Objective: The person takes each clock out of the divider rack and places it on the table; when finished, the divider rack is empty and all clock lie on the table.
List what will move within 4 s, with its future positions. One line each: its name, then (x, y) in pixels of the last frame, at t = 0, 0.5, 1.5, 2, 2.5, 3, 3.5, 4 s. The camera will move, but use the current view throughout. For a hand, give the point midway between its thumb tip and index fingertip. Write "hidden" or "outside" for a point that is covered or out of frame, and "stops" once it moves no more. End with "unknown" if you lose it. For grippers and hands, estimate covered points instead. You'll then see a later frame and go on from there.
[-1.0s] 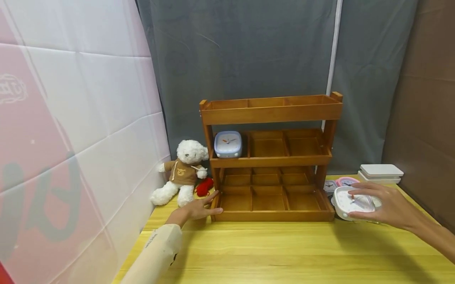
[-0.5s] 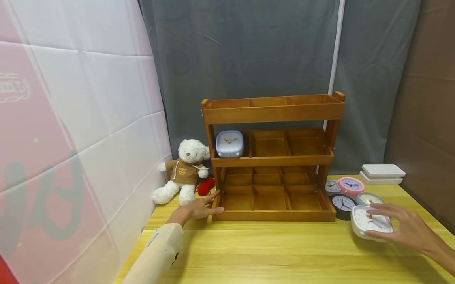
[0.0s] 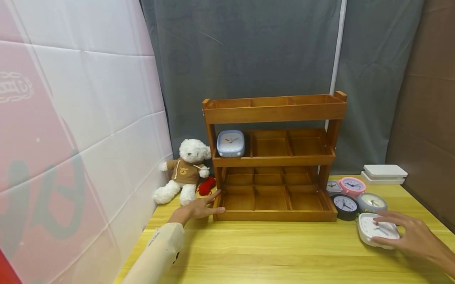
right hand: (361, 228) (369, 232) (369, 225) (359, 213) (341, 197) (318, 176) (289, 159) (258, 149)

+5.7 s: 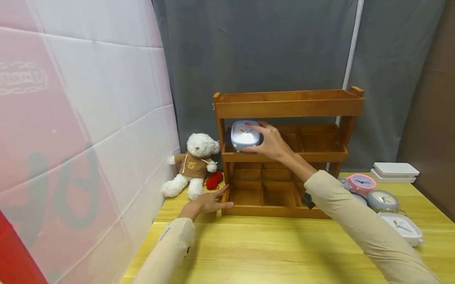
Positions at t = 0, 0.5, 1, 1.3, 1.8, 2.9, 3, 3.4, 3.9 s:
light blue square alarm clock: (245, 136) (252, 137) (264, 149) (274, 159) (294, 174) (352, 206) (355, 208) (365, 218) (367, 221)
right hand: (234, 138) (242, 140) (255, 152) (264, 162) (283, 177) (340, 206) (342, 208) (353, 217) (355, 220)

